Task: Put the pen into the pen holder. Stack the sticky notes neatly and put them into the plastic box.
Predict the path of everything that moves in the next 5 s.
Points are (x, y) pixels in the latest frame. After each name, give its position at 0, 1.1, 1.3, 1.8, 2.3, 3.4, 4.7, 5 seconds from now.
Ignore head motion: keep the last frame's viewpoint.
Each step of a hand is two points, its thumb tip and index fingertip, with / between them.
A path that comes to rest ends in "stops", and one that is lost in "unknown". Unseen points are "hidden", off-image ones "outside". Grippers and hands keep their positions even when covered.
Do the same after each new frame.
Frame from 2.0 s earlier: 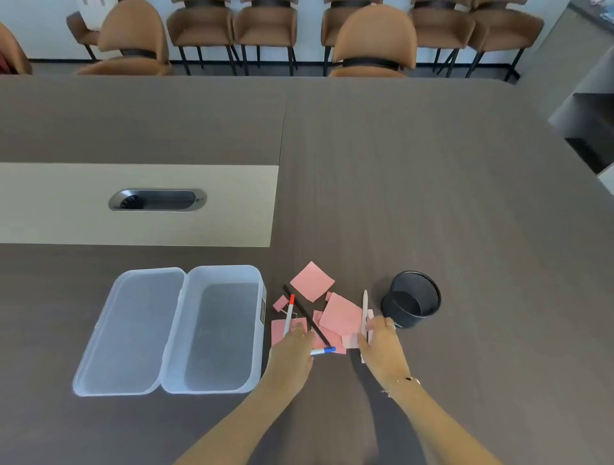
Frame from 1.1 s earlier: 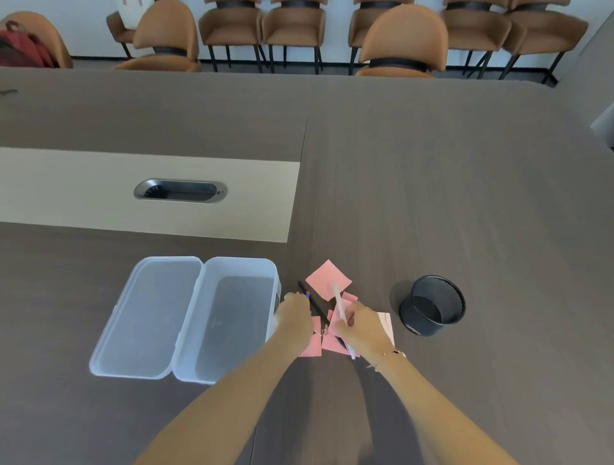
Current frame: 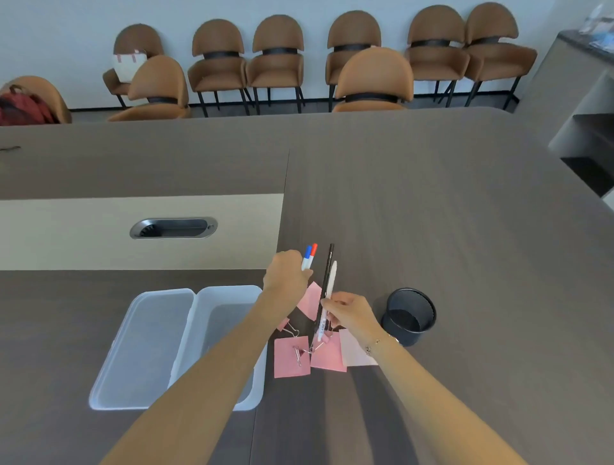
red-capped white marker: (312, 256) (412, 281) (421, 290) (417, 300) (412, 310) stops
blue-capped white marker: (306, 258) (399, 284) (406, 294) (398, 322) stops
white pen: (328, 296) (432, 290) (428, 302) (413, 304) stops
black pen: (325, 283) (437, 273) (427, 286) (406, 296) stops
pink sticky notes: (327, 351) (327, 351) (327, 351) (327, 351) (347, 359) (337, 353) (348, 315) (346, 314)
left hand: (310, 266)/(300, 266) (417, 289)/(404, 294) (424, 304)/(415, 307) (390, 291)/(389, 290) (292, 337)/(298, 331) (295, 347)/(299, 340) (322, 292)/(317, 295) (343, 300)/(343, 303)
right hand: (324, 301)/(322, 314) (435, 293)/(438, 301) (431, 304)/(436, 316) (433, 297)/(435, 290) (375, 373)/(374, 347) (341, 350)/(353, 346) (356, 314)/(355, 300) (349, 310)/(350, 309)

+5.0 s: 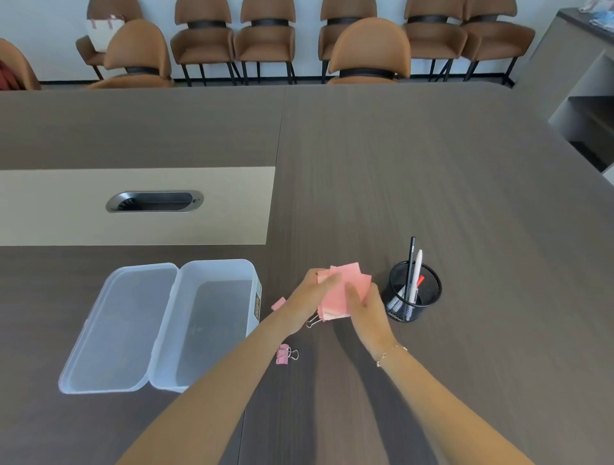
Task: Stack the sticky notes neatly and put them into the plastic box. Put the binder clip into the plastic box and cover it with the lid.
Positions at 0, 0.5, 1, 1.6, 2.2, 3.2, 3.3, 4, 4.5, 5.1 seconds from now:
pink sticky notes: (342, 290) (338, 323) (338, 321) (334, 317) (213, 276) (221, 297) stops
pink binder clip: (279, 304) (279, 304) (279, 304) (279, 304) (279, 304) (279, 304) (279, 304) (295, 307) hidden hidden
pink binder clip: (284, 355) (284, 355) (284, 355) (284, 355) (284, 355) (284, 355) (284, 355) (284, 355) (290, 353) (287, 317)
left hand: (342, 273)/(341, 278) (333, 325)/(333, 314) (326, 319)/(326, 311) (320, 314)/(322, 305) (198, 282)/(204, 279) (223, 251)/(227, 253) (253, 245)/(259, 243) (286, 313)/(288, 314) (291, 364)/(289, 332) (293, 320)/(282, 323)
right hand: (348, 285)/(349, 283) (353, 327)/(348, 323) (352, 317)/(347, 309) (350, 317)/(344, 321) (236, 281)/(236, 266) (261, 258)/(239, 257) (302, 246)/(281, 245) (345, 300)/(343, 295) (319, 316)/(318, 306) (320, 327)/(325, 320)

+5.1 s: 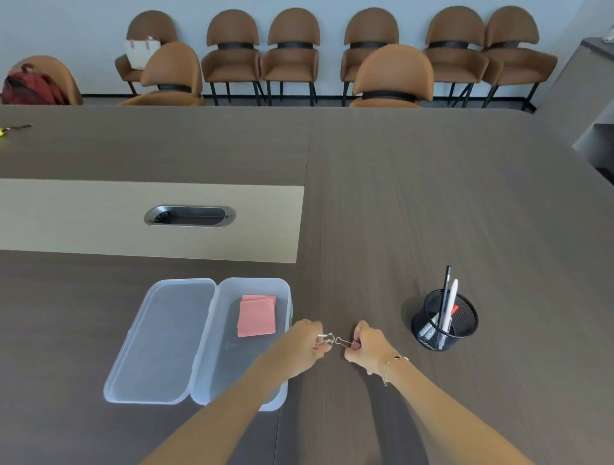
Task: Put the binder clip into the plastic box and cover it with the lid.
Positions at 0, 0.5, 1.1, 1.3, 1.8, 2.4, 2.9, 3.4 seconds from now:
pink binder clip: (352, 344) (257, 337) (241, 362) (241, 362) (241, 362) (241, 362) hidden hidden
pink binder clip: (323, 339) (235, 363) (233, 375) (231, 374) (231, 374) (231, 374) hidden hidden
translucent plastic box lid: (161, 339) (161, 339) (161, 339) (161, 339) (169, 339) (176, 313) (247, 336) (252, 331)
left hand: (328, 342)/(316, 344) (240, 365)/(231, 367) (240, 369)/(244, 349) (228, 323)/(237, 319) (143, 319)/(124, 319) (196, 272)/(194, 269) (251, 321)/(219, 292) (260, 316)/(223, 286)
right hand: (353, 350)/(358, 344) (259, 342)/(262, 336) (269, 341)/(268, 325) (275, 324)/(274, 293) (281, 329)/(282, 329) (281, 326)/(278, 331) (281, 325)/(280, 328) (285, 327)/(277, 322)

